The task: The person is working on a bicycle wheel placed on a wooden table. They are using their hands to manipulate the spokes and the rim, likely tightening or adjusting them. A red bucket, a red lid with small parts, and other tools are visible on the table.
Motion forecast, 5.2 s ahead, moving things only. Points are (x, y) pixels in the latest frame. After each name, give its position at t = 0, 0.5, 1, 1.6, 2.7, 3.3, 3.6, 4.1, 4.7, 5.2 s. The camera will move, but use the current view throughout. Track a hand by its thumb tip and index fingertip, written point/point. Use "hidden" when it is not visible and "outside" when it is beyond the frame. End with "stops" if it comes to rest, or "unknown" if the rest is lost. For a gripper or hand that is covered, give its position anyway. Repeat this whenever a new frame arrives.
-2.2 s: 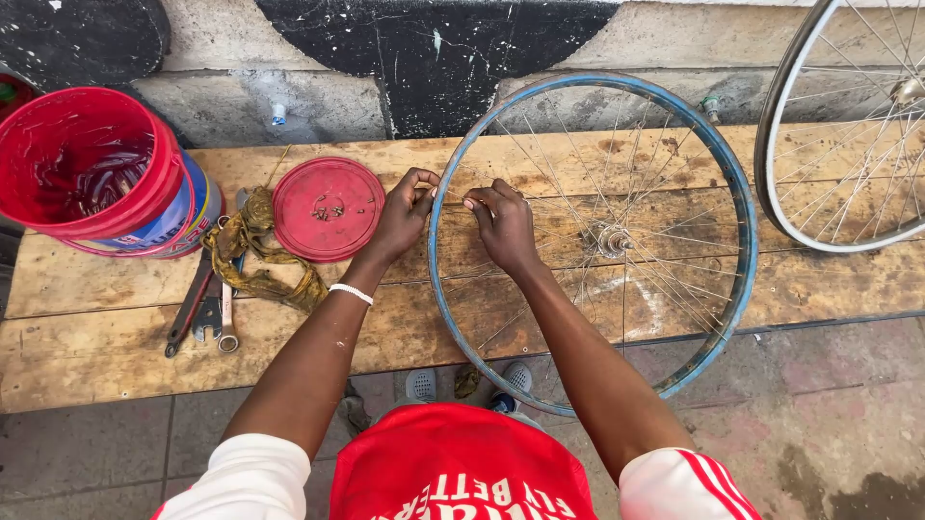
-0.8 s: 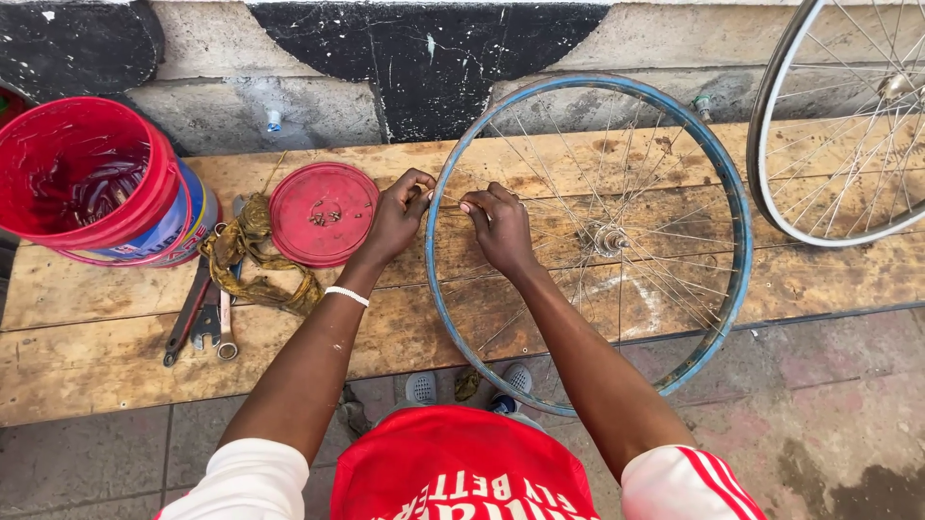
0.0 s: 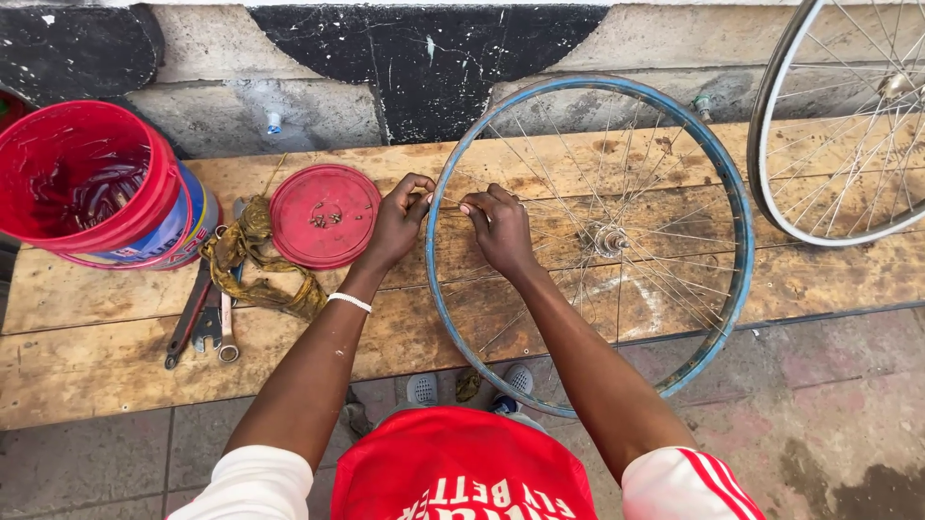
silver ring-shaped spoke wrench: hidden hidden hidden hidden hidden (519, 207) (518, 207) (524, 207) (530, 234) (490, 164)
left hand: (431, 195)/(438, 185) (430, 197)/(437, 189) (431, 195)/(437, 190) (434, 200)/(438, 182) (406, 193)/(409, 198) (339, 174)/(361, 179) (362, 179)/(372, 182) (434, 175)/(455, 194) (439, 179)/(448, 205) (435, 177)/(441, 168)
right hand: (463, 207)/(461, 206) (464, 207)/(461, 206) (463, 208)/(461, 207) (463, 208)/(462, 207) (464, 209)/(462, 208) (460, 209)/(459, 207) (459, 208)/(459, 207) (463, 207)/(466, 207) (472, 260)/(477, 257) (488, 169)/(483, 143)

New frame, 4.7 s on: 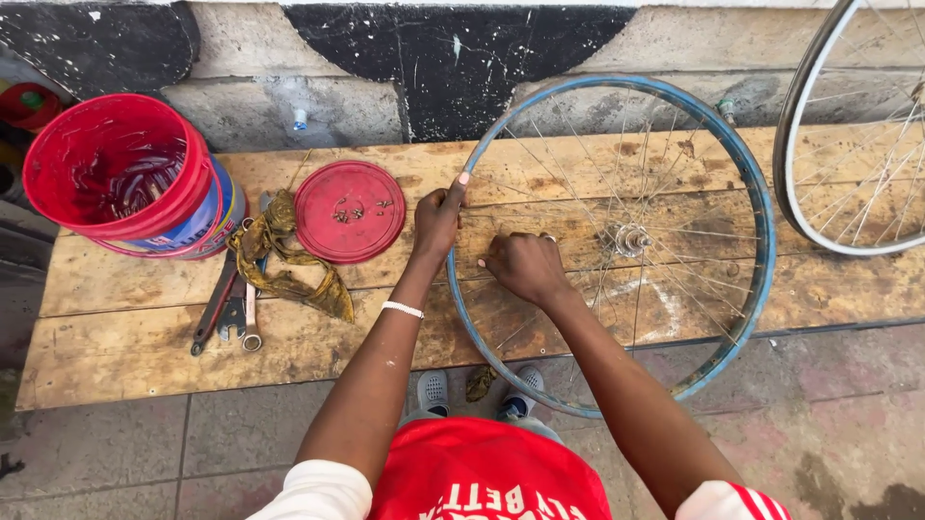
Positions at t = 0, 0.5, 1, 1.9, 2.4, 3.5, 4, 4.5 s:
silver ring-shaped spoke wrench: (549, 237) (515, 166) (485, 172) (484, 177) (483, 176) (485, 176) (489, 169) (484, 188)
left hand: (462, 180)/(469, 206) (458, 178)/(464, 169) (460, 177)/(463, 173) (461, 177)/(464, 172) (461, 176)/(466, 173) (478, 176)/(471, 166) stops
right hand: (491, 261)/(496, 258) (512, 171)/(508, 145) (480, 172)/(478, 168) (494, 165)/(484, 167) (489, 192)/(485, 182) (486, 193)/(485, 161) (500, 168)/(494, 160) (483, 178)/(481, 173)

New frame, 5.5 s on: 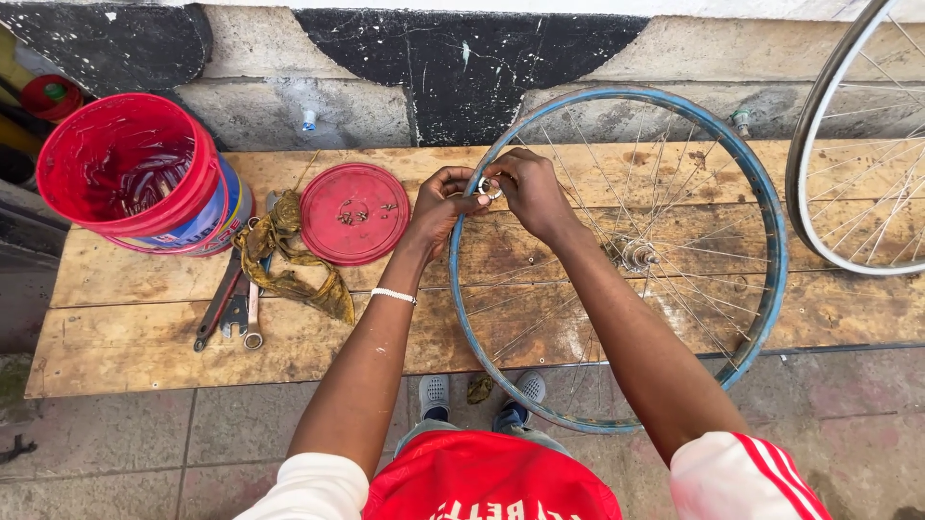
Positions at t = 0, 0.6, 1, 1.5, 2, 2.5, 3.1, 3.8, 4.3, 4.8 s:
left hand: (488, 197)/(477, 176) (480, 197)/(475, 176) (478, 190)/(475, 172) (476, 178)/(475, 171) stops
right hand: (496, 179)/(487, 178) (494, 192)/(489, 184) (495, 191)/(486, 183) (494, 201)/(496, 177) (497, 179)/(499, 175) (493, 190)/(493, 189) (494, 169)/(488, 200) (494, 202)/(495, 180) (497, 172)/(495, 184) (490, 175)/(488, 181)

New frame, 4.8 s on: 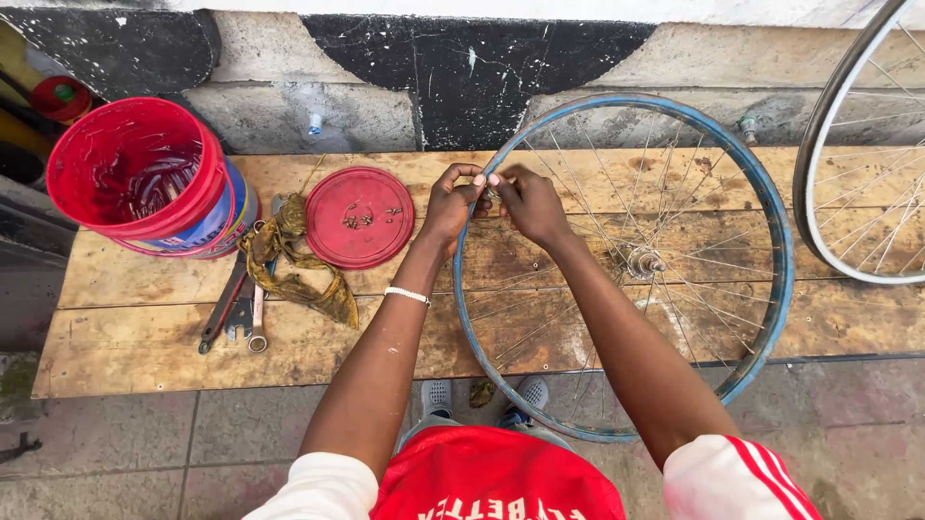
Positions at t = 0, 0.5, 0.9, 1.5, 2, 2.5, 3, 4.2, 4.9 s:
right hand: (497, 180)/(495, 186) (502, 180)/(496, 204) (506, 176)/(499, 197) (502, 185)/(502, 190) (496, 195)/(507, 195) (506, 172)/(505, 181) (502, 194)/(503, 195) (496, 210)/(502, 191) (495, 210)/(495, 209)

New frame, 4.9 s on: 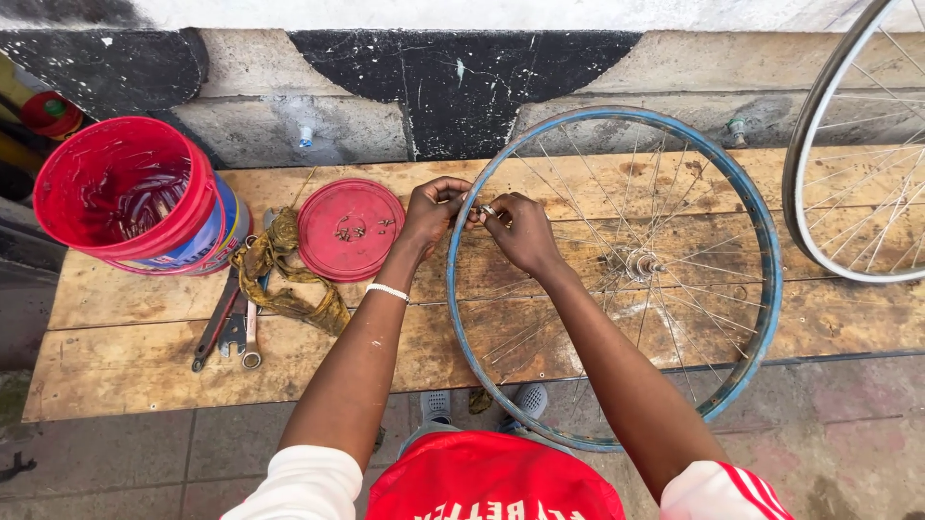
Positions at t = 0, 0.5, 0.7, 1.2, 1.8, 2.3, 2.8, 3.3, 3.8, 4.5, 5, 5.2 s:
silver ring-shaped spoke wrench: (487, 211) (482, 212) (481, 214) (477, 216) (471, 222) (468, 233) (467, 228) (466, 198) (531, 179) hidden hidden hidden
left hand: (468, 195)/(472, 185) (465, 191)/(471, 186) (467, 192)/(471, 185) (467, 197)/(470, 187) (457, 209)/(464, 205) (454, 213)/(463, 210) (429, 197)/(427, 191) (376, 211)/(372, 208) (495, 183)/(493, 156) (465, 203)/(466, 189) (476, 198)/(479, 183) (473, 205)/(475, 189)
right hand: (485, 222)/(485, 220) (480, 218)/(477, 216) (479, 220)/(477, 217) (475, 219)/(475, 217) (473, 228)/(474, 222) (477, 238)/(475, 232) (463, 235)/(466, 228) (468, 195)/(470, 185) (514, 179)/(521, 177) (603, 248)/(627, 234) (627, 254)/(664, 242) (614, 249)/(658, 243)

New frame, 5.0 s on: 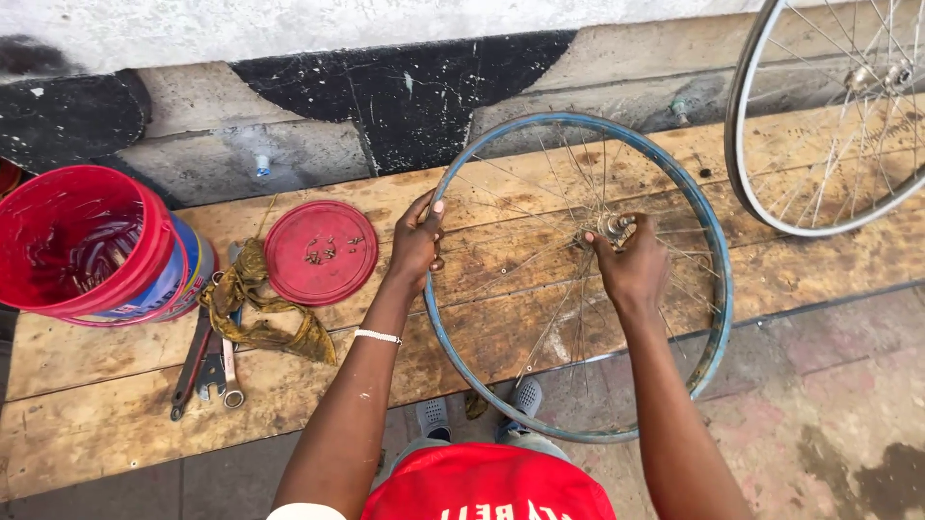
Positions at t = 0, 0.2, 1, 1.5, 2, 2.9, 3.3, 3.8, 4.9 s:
blue bicycle wheel: (580, 276) (576, 277) (569, 243) (566, 250) (560, 257) (584, 266) (571, 258) (562, 254) (563, 254)
silver ring-shaped spoke wrench: hidden hidden hidden (467, 197) (430, 216) (437, 214) (433, 208) stops
left hand: (439, 205)/(440, 190) (437, 212)/(437, 197) (424, 236)/(418, 219) (421, 235)/(417, 221) (421, 229)/(416, 219) (414, 211)/(417, 212) (414, 204)/(416, 209) (411, 198)/(415, 202) (410, 195)/(416, 194)
right hand: (591, 241)/(623, 225) (579, 238)/(618, 226) (584, 223)/(609, 193) (461, 194)/(450, 185) (431, 206)/(427, 204) (448, 238)/(439, 206) (446, 227)/(435, 198) (433, 200)/(431, 204) (432, 194)/(430, 193)

